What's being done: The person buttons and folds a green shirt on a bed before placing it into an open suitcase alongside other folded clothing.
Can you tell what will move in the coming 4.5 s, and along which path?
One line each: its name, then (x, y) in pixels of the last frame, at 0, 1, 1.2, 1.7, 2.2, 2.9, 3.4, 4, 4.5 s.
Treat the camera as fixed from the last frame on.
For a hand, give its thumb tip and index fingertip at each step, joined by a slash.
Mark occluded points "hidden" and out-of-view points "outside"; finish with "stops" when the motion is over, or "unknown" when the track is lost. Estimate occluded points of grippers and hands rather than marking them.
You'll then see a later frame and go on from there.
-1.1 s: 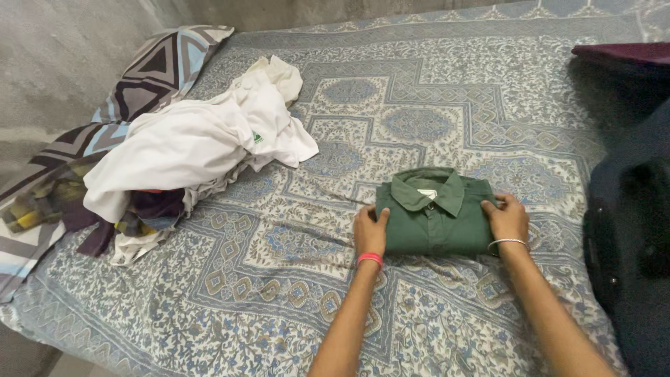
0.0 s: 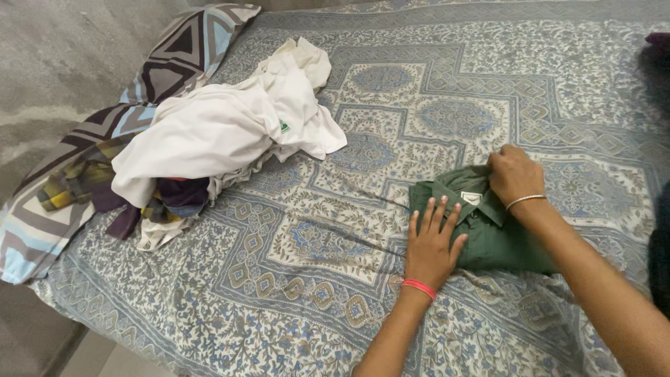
folded dark green collared shirt: (481, 225) (478, 226) (481, 224) (474, 227) (474, 227) (468, 223) (465, 200) (601, 134) outside
left hand: (464, 235)/(457, 204) (466, 235)/(456, 203) (467, 234)/(456, 202) (467, 235)/(436, 200) (436, 222)/(416, 203) (423, 211)/(410, 207) (414, 186)/(400, 181) (494, 113)/(476, 115) outside
right hand: (494, 171)/(491, 168) (439, 175)/(436, 173) (437, 171)/(434, 167) (508, 218)/(526, 195) (521, 235)/(539, 212) (506, 211)/(528, 205) (504, 191)/(525, 184) outside outside

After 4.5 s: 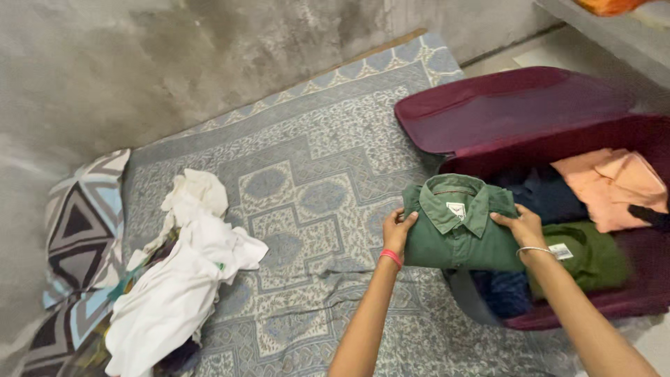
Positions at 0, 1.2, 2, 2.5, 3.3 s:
folded dark green collared shirt: (459, 226) (638, 248) (664, 242) stops
left hand: (415, 214)/(410, 208) (596, 209)/(612, 198) (634, 261)/(604, 227) (638, 262)/(614, 224) (593, 233)/(590, 202)
right hand: (493, 215)/(499, 206) (648, 289)/(657, 283) (644, 258)/(629, 223) (649, 261)/(646, 218) (596, 233)/(589, 198)

